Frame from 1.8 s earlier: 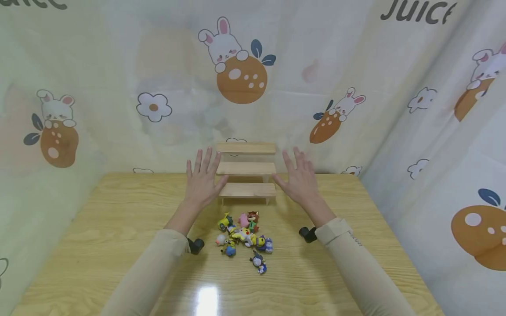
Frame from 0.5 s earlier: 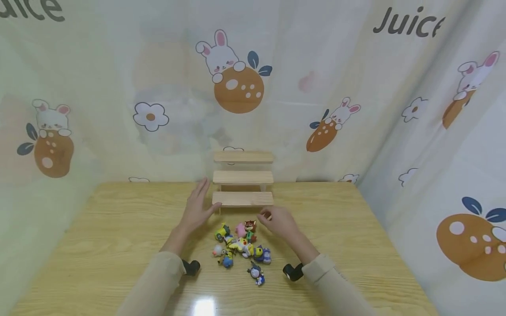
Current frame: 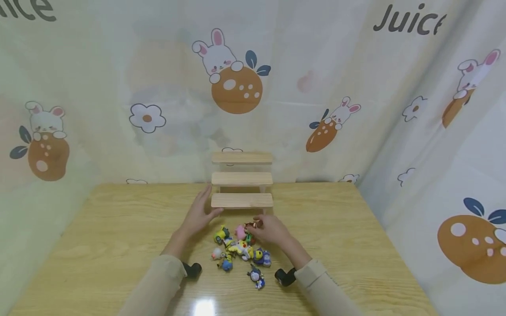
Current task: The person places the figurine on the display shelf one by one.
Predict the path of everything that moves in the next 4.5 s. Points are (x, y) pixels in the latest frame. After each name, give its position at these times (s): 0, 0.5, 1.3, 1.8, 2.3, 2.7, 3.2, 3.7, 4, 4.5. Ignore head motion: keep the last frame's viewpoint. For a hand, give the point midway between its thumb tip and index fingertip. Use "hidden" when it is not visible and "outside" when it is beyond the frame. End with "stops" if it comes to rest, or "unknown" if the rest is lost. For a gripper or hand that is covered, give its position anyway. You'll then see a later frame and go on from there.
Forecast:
brown fox figurine in green shirt: (251, 230) (251, 230) (251, 229) (253, 226) (255, 224) (255, 224) (256, 222) (241, 177) (229, 157) (221, 153)
right hand: (258, 222) (257, 227) (257, 227) (260, 222) (262, 222) (264, 222) (265, 220) (251, 176) (239, 157) (231, 152)

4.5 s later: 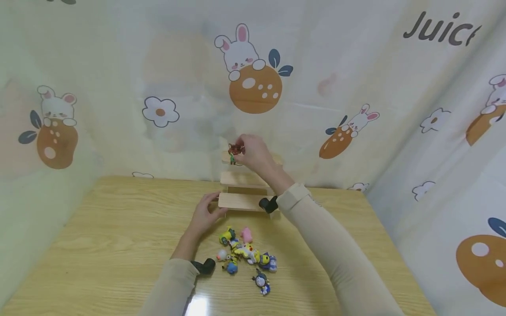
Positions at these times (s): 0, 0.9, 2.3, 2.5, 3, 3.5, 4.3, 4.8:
brown fox figurine in green shirt: (234, 153) (231, 166) stops
right hand: (244, 152) (240, 166) (239, 165) (239, 165) (241, 162) (252, 171) (255, 228) (255, 232)

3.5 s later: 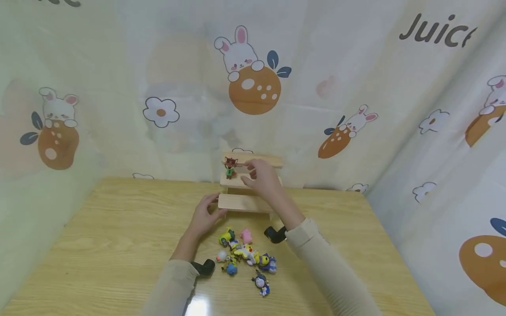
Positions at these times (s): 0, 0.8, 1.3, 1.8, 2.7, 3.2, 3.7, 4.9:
pink pig figurine: (247, 236) (247, 236) (247, 235) (254, 227) (254, 234) (251, 237) (250, 236) (238, 149)
right hand: (251, 171) (255, 227) (255, 231) (259, 225) (262, 231) (260, 235) (259, 234) (245, 149)

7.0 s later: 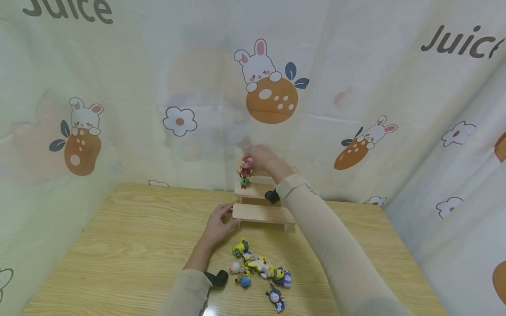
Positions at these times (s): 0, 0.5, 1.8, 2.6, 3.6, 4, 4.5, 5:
yellow minion figurine: (241, 248) (241, 248) (236, 249) (232, 251) (253, 236) (259, 237) stops
right hand: (255, 162) (268, 166) (245, 247) (245, 248) (258, 236) (264, 234) (266, 233) (268, 232)

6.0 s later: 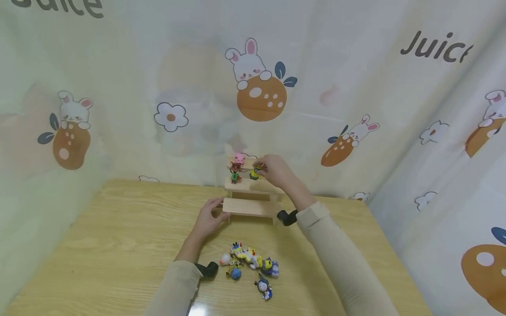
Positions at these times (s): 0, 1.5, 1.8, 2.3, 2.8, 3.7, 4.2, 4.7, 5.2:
yellow minion figurine: (255, 173) (250, 159) stops
yellow and white Pikachu figurine: (249, 256) (249, 256) (249, 256) (249, 256) (249, 256) (249, 256) (248, 255) (253, 242) (259, 234)
right hand: (263, 170) (257, 155) (258, 155) (258, 155) (270, 164) (256, 252) (259, 254) (263, 241) (264, 229)

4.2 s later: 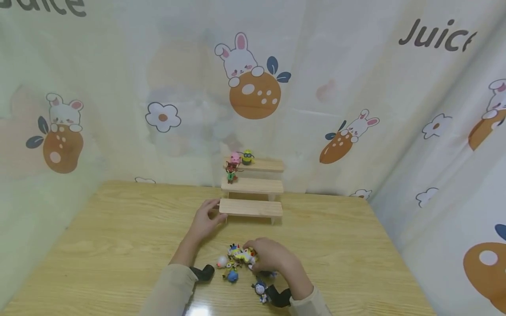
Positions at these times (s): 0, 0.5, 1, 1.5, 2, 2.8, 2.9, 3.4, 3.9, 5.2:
yellow and white Pikachu figurine: (245, 256) (250, 244) (256, 234) (259, 237) (246, 235) (247, 235) (248, 236) (250, 235) (248, 238) (254, 235)
right hand: (256, 255) (259, 242) (261, 230) (263, 237) (260, 237) (254, 228) (255, 228) (257, 228) (258, 235) (262, 232)

